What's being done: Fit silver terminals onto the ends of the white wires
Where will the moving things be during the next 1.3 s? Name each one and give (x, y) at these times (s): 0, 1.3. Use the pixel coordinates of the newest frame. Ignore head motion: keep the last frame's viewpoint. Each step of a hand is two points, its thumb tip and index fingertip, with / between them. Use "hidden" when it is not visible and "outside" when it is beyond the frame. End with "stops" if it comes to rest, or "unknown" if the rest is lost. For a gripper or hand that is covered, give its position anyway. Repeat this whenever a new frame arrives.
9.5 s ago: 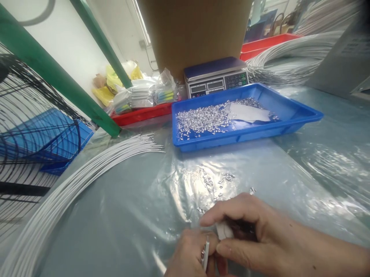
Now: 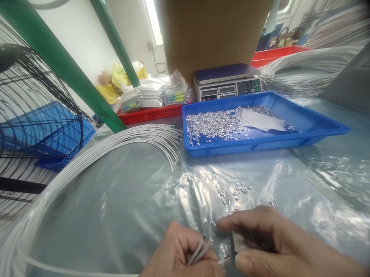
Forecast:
small bunch of white wires: (197, 255) (205, 273)
left hand: (226, 273)/outside outside

